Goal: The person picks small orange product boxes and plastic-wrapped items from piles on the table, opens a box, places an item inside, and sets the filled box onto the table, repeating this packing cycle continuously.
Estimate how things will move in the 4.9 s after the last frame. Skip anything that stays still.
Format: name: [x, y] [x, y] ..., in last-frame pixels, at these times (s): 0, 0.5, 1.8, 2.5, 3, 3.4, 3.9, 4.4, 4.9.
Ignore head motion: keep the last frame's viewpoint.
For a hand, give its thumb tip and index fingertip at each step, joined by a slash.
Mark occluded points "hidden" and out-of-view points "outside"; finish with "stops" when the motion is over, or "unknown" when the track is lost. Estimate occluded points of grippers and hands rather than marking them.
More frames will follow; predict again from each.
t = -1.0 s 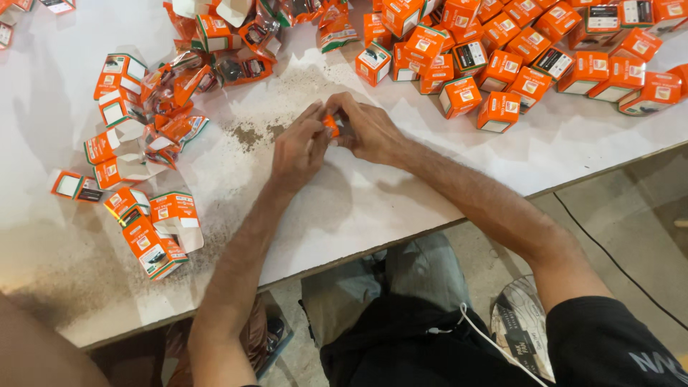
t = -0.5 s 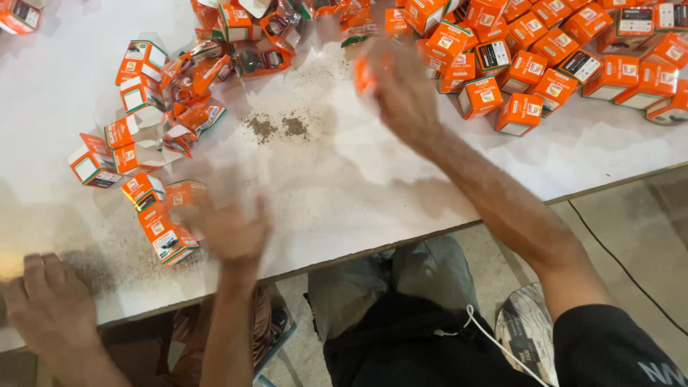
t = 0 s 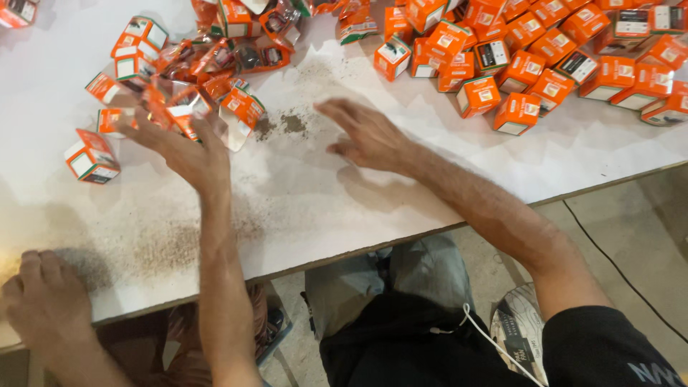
small orange product box: [241, 112] [338, 118] [349, 123] [339, 125] [345, 125] [351, 127] [348, 129] [343, 131] hidden
small orange product box: hidden hidden [248, 110] [248, 110] [248, 110] [248, 110] [248, 110] [248, 110] [274, 99]
orange plastic-wrapped item: [259, 56] [271, 57] [342, 110] [337, 114] hidden hidden hidden hidden hidden
orange box with green trim: [187, 110] [212, 132] [212, 132] [212, 132] [212, 132] [212, 132] [212, 132] [212, 132] hidden
orange box with shiny black panel: [157, 105] [167, 129] stops
left hand: [203, 118]/[147, 106] [273, 75]/[267, 36] [338, 120]/[325, 107] [320, 109]/[328, 115] [344, 137]/[345, 116] [343, 136]/[341, 130] [337, 146]/[346, 125] [337, 154]/[340, 143] [296, 116]/[276, 86]
right hand: [330, 147]/[321, 99] [338, 139]/[344, 90] [345, 146]/[345, 113] [343, 145]/[342, 117] [344, 145]/[357, 103] [346, 149]/[346, 109] [344, 146]/[347, 114] [345, 151]/[343, 123] [349, 105]/[371, 38]

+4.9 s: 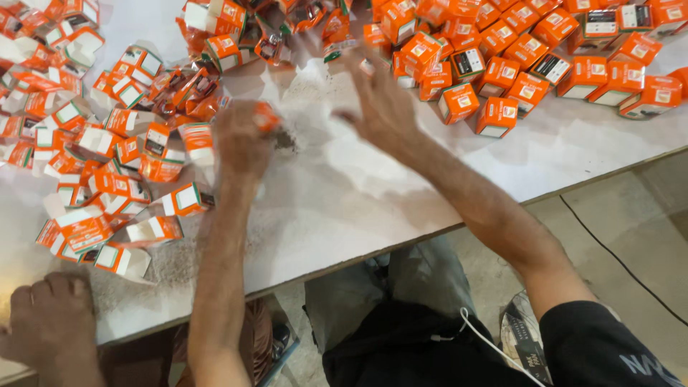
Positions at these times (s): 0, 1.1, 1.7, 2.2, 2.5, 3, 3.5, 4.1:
small orange product box: [262, 117] [340, 134] [324, 128] [326, 135] [318, 135] [324, 133] stops
orange plastic-wrapped item: [337, 34] [310, 116] [310, 128] [311, 131] [316, 132] hidden hidden hidden
left hand: [286, 132]/[264, 105] [315, 135]/[310, 123] [319, 126]/[314, 114] [314, 124]/[318, 108] [300, 128]/[314, 123] [324, 143]/[322, 122] [327, 140]/[326, 123] [328, 151]/[324, 127]
right hand: [335, 118]/[350, 54] [330, 153]/[327, 126] [326, 152]/[322, 124] [327, 152]/[324, 116] [331, 150]/[322, 122] [329, 152]/[336, 123] [329, 152]/[340, 116] [333, 147]/[329, 119]

